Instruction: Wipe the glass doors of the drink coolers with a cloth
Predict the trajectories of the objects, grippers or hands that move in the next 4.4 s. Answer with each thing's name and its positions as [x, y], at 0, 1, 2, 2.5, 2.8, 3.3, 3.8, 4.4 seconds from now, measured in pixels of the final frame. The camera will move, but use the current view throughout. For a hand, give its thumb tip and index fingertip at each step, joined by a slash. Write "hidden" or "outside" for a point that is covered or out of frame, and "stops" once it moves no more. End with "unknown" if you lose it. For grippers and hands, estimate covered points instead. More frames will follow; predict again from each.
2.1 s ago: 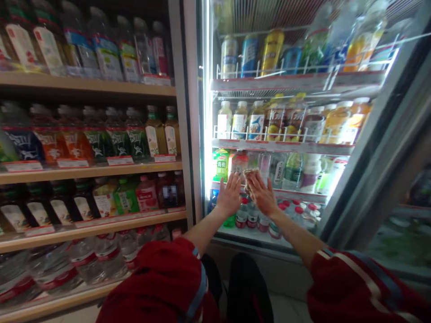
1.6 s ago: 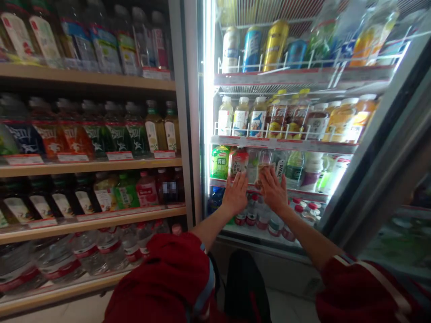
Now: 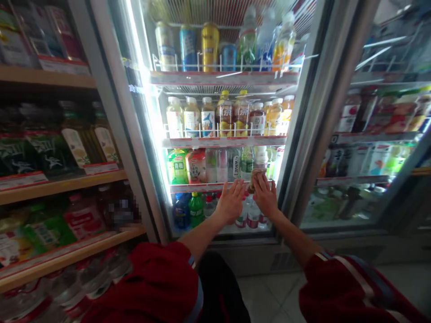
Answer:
brownish cleaning cloth: [256, 179] [232, 179] [165, 200] [185, 193] [193, 188] [209, 189] [212, 195] [221, 191]
left hand: [240, 202]/[245, 186] [208, 207]/[209, 190] [162, 223]/[159, 205] [176, 219]/[174, 201] [185, 216]/[184, 198] [196, 212]/[196, 195] [201, 213]/[201, 195] [205, 212]/[207, 195]
right hand: [255, 188]/[252, 175] [234, 190]/[231, 177] [171, 211]/[160, 205] [188, 204]/[180, 196] [199, 202]/[189, 191] [212, 200]/[205, 187] [210, 212]/[208, 194] [222, 201]/[216, 190]

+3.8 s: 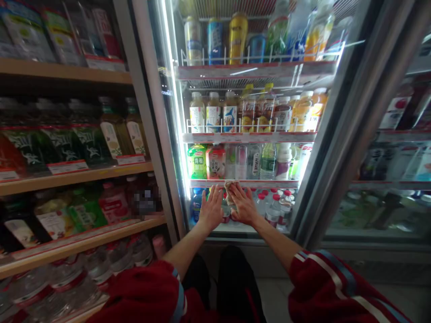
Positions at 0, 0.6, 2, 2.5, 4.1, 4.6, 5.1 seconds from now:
brownish cleaning cloth: [232, 190] [241, 187] [284, 195] [301, 192] [215, 138] [213, 141] [212, 143]
left hand: [221, 208]/[221, 190] [225, 207]/[227, 190] [261, 208]/[268, 193] [250, 202]/[253, 186] unknown
right hand: [230, 208]/[228, 190] [242, 197]/[236, 186] [282, 201]/[281, 189] [296, 197]/[301, 185] [218, 153]/[217, 140] [241, 148]/[240, 133] [244, 157]/[241, 140]

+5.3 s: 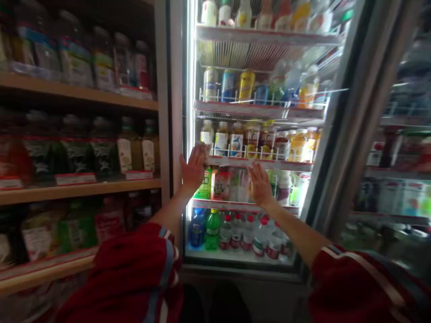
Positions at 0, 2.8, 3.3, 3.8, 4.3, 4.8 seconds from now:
brownish cleaning cloth: [201, 153] [252, 156] [224, 167] [198, 173] [221, 175] [241, 173]
right hand: [251, 184]/[247, 167] [251, 166]/[248, 155] [227, 173]/[219, 164] [203, 178]/[192, 170] [223, 182]/[216, 171] [240, 183]/[236, 171]

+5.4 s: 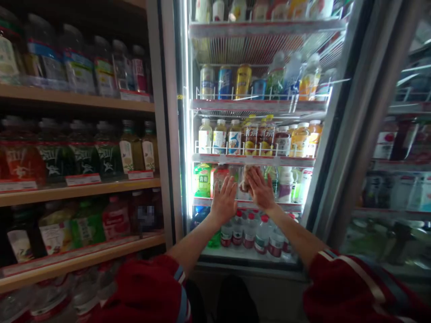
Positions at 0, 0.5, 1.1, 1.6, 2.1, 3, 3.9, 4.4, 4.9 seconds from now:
brownish cleaning cloth: [250, 177] [273, 174] [308, 170] [300, 152] [275, 142] [212, 135] [229, 135] [261, 140] [263, 148]
left hand: [234, 200]/[236, 183] [242, 199]/[245, 183] unknown
right hand: [251, 185]/[246, 172] [270, 183]/[269, 168] [304, 173]/[314, 160] [296, 158]/[303, 144] [270, 149]/[273, 134] [211, 144]/[206, 131] [227, 145]/[222, 133] [255, 149]/[255, 135] [262, 158]/[261, 143]

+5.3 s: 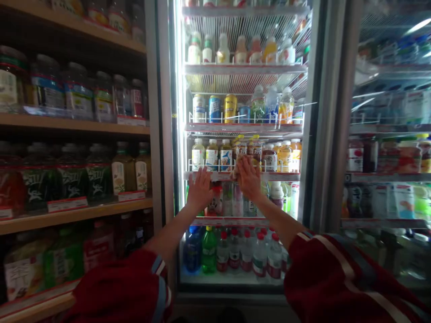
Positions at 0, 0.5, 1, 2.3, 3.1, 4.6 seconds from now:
brownish cleaning cloth: [240, 168] [198, 186] [196, 204] [232, 197] [241, 205] [205, 198]
left hand: [212, 188]/[211, 173] [189, 209]/[188, 192] [190, 223]/[188, 204] [221, 221]/[222, 203] [225, 227]/[224, 209] [204, 216]/[201, 200]
right hand: [238, 175]/[236, 163] [201, 193]/[192, 182] [201, 207]/[191, 198] [234, 205]/[227, 194] [243, 212]/[235, 200] [206, 200]/[202, 188]

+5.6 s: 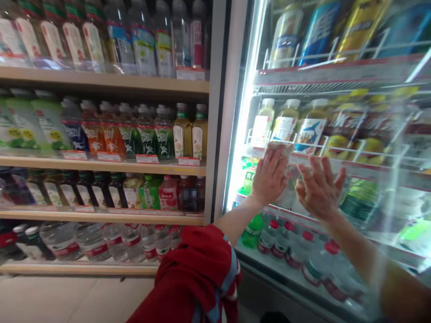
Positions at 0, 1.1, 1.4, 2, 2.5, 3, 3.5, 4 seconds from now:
brownish cleaning cloth: [278, 154] [285, 135] [254, 123] [278, 123] [294, 126] [348, 120] [344, 135] [380, 153]
left hand: [285, 174]/[283, 155] [298, 155]/[296, 135] [274, 141]/[266, 124] [289, 140]/[283, 120] [290, 155]/[289, 121] [285, 138]/[284, 114] [319, 136]/[329, 113] [345, 156]/[370, 132]
right hand: [297, 180]/[298, 164] [317, 177]/[319, 157] [317, 179]/[320, 156] [314, 177]/[319, 157] [284, 143]/[283, 120] [330, 138]/[336, 114] [342, 146]/[341, 126] [378, 168]/[381, 148]

